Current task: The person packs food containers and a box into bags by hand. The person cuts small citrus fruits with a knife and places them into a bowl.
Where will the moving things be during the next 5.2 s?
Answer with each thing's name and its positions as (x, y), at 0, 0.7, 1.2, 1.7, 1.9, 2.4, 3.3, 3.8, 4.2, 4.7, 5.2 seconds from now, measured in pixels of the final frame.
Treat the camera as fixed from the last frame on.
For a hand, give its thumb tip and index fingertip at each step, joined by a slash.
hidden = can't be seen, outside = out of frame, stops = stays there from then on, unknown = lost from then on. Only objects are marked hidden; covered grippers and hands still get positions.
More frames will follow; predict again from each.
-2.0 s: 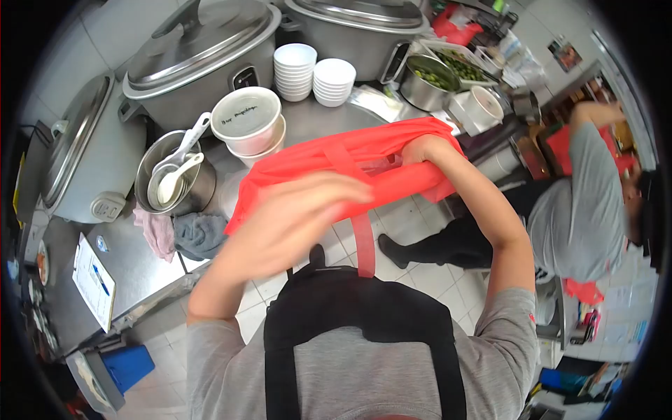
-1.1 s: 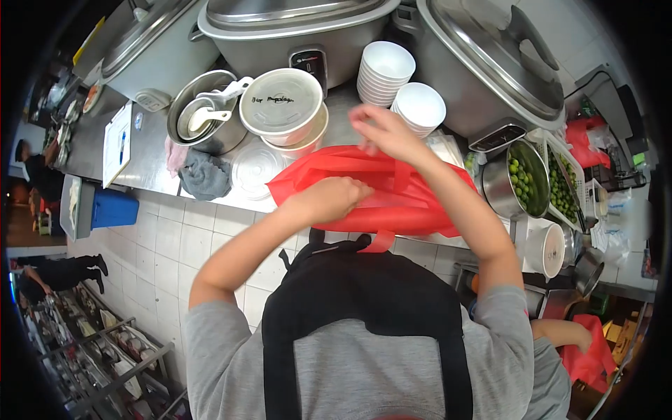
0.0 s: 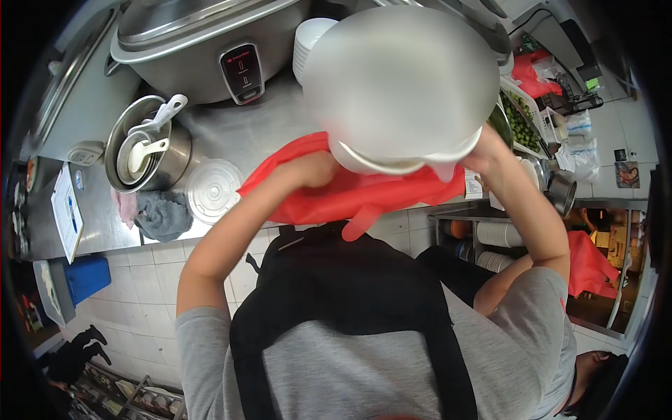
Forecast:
red carrier bag: (352, 189) (337, 193) (344, 182) (343, 184) (339, 191) (351, 186) (325, 173) (339, 183) (349, 179) (343, 178) (343, 178)
white lidded tub with black handwriting: (402, 105) (411, 144) (395, 144) (406, 149) (402, 154) (393, 137) (379, 115) (313, 159) (318, 158) (327, 162) (327, 162)
lidded tub of fried rice: (394, 163) (388, 182) (388, 174) (392, 180) (397, 181) (392, 163) (390, 149) (389, 140) stops
lidded tub of orange-colored food: (522, 185) (522, 185) (522, 185) (522, 185) (522, 185) (522, 185) (522, 185) (522, 185) (522, 185) (523, 181) (538, 181)
left hand: (338, 166)/(348, 159) (287, 217)/(329, 194) (338, 222)/(352, 217) (315, 199)/(340, 172) (316, 207)/(340, 173) (329, 199)/(340, 166) (259, 155)/(279, 127) (257, 173)/(274, 136) (262, 164)/(283, 121) (255, 154)/(257, 124) (260, 151)/(258, 128)
right hand: (436, 96)/(415, 95) (427, 139)/(412, 140) (421, 167)/(409, 144) (420, 147)/(409, 144) (419, 156)/(407, 141) (413, 139)/(403, 124) (420, 96)/(398, 72) (310, 123)/(302, 117) (312, 122)/(308, 118) (551, 158)/(556, 161) (552, 193)/(552, 186)

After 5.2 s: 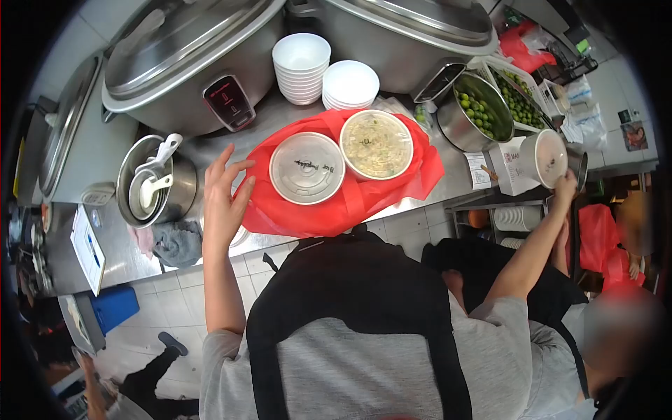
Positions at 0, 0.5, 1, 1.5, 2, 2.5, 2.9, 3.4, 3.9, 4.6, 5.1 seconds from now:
red carrier bag: (341, 189) (332, 194) (350, 194) (350, 194) (350, 194) (350, 194) (350, 194) (325, 208) (336, 215) (337, 219) (331, 214)
lidded tub of orange-colored food: (546, 159) (317, 168) (293, 163) stops
white Mann Hann takeout box: (513, 168) (513, 168) (513, 168) (516, 165) (547, 171) (380, 144) stops
clear packet of cutlery and napkins: (397, 108) (397, 108) (397, 108) (397, 108) (397, 108) (400, 110) (402, 111) (510, 153) (330, 210) stops
small clear packet of calamansi: (422, 117) (422, 117) (422, 117) (422, 117) (422, 117) (422, 117) (422, 117) (422, 117) (422, 117) (475, 104) (360, 121)
left hand: (253, 177)/(248, 156) (244, 178)/(256, 144) (234, 185)/(232, 157) (273, 158)/(273, 132) (193, 190)/(183, 172) (210, 214)/(202, 197) (238, 207)/(227, 182) (343, 232)/(342, 208) (352, 245)/(360, 235) (219, 231)/(211, 222) (219, 187)/(229, 175)
right hand: (561, 169)/(561, 162) (311, 126)/(285, 127) (521, 110)/(528, 102) (523, 177)/(518, 172) (558, 193)/(549, 176) (412, 128)/(405, 123) (399, 112)/(399, 105) (507, 152)/(512, 135) (372, 226)/(365, 209) (465, 118)/(473, 105) (423, 166)/(418, 156)

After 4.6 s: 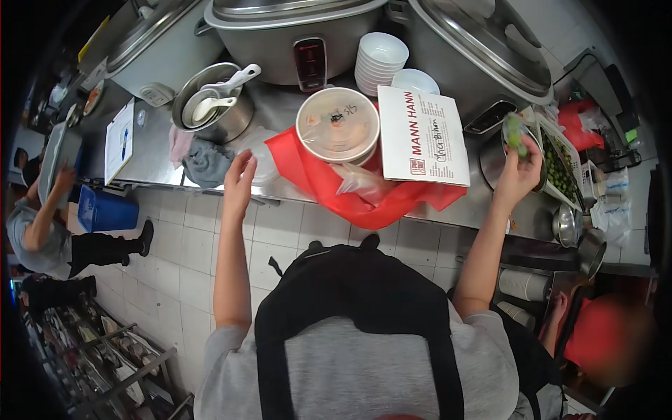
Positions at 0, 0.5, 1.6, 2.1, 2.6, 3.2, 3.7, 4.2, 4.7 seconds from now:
red carrier bag: (362, 194) (359, 186) (491, 167) (553, 247) (569, 278) (589, 327) (595, 342) hidden hidden
small clear packet of calamansi: (514, 134) (414, 121) hidden hidden hidden hidden hidden hidden hidden
left hand: (256, 157)/(252, 150) (279, 114)/(290, 110) unknown
right hand: (503, 143)/(512, 133) (455, 180)/(453, 172) unknown

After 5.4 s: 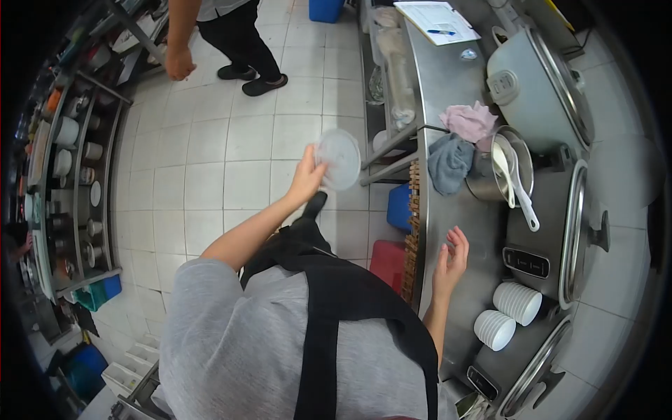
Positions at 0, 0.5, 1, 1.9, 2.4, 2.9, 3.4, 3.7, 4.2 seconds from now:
clear round plastic lid: (337, 160) (378, 73) hidden hidden hidden hidden hidden hidden hidden
left hand: (329, 162)/(327, 149) (369, 78)/(364, 73) (442, 111)/(447, 114) (409, 109)/(414, 103) (378, 317)/(386, 321) (388, 412)/(389, 416) outside outside outside
right hand: (447, 243)/(451, 230) (414, 194)/(429, 175) (419, 191)/(438, 172) (427, 293)/(448, 299) (375, 404)/(385, 412) outside outside outside outside

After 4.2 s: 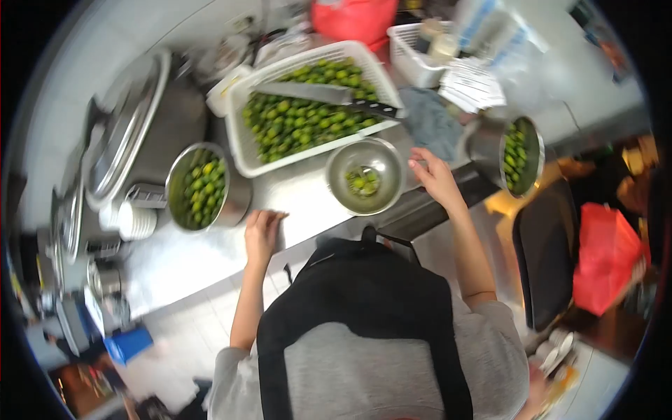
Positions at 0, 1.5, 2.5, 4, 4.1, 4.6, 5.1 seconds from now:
wooden clothespin: (279, 214) (194, 257) stops
large black-handled kitchen knife: (326, 97) (319, 90) (343, 127) (336, 114) (333, 113) (343, 114) (344, 113)
left hand: (276, 217)/(275, 213) (201, 206)/(193, 194) (257, 150)/(260, 150) (268, 165)/(269, 162) (265, 157)/(269, 153) (260, 152)/(260, 142) (263, 151)/(259, 146)
right hand: (413, 160)/(414, 148) (367, 114)/(353, 79) (358, 168)/(357, 136) (362, 171)/(361, 139) (360, 170)/(358, 139) (366, 168)/(366, 137) (367, 170)/(365, 139)

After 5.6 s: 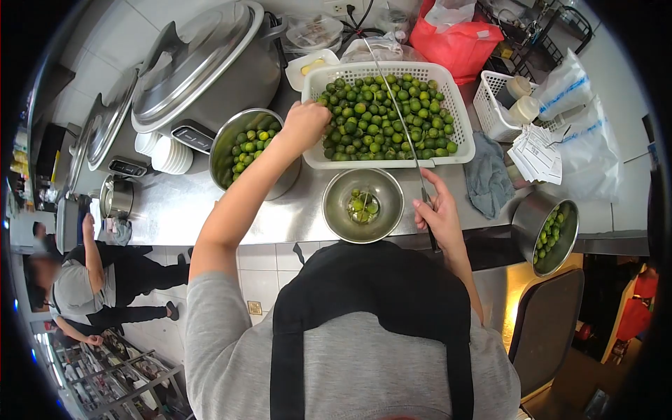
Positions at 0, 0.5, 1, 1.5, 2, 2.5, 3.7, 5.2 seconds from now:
large black-handled kitchen knife: (406, 134) (417, 133) (406, 131) (415, 148) (325, 133) (311, 158) (306, 192) (361, 136)
small green calamansi fruit: hidden hidden hidden (352, 125) (357, 173) (342, 200) (321, 188) hidden
left hand: (323, 125)/(325, 121) (321, 123)/(323, 123) (350, 200)/(352, 195) (352, 127)/(347, 114) (348, 170)/(352, 153) (341, 204)/(335, 196) (311, 189)/(315, 181) (358, 113)/(362, 106)
right hand: (414, 199)/(420, 170) (420, 199)/(427, 171) (413, 197)/(419, 169) (423, 198)/(427, 173) (380, 196)/(379, 162) (344, 213)/(342, 187) (358, 228)/(367, 187) (383, 195)/(370, 180)

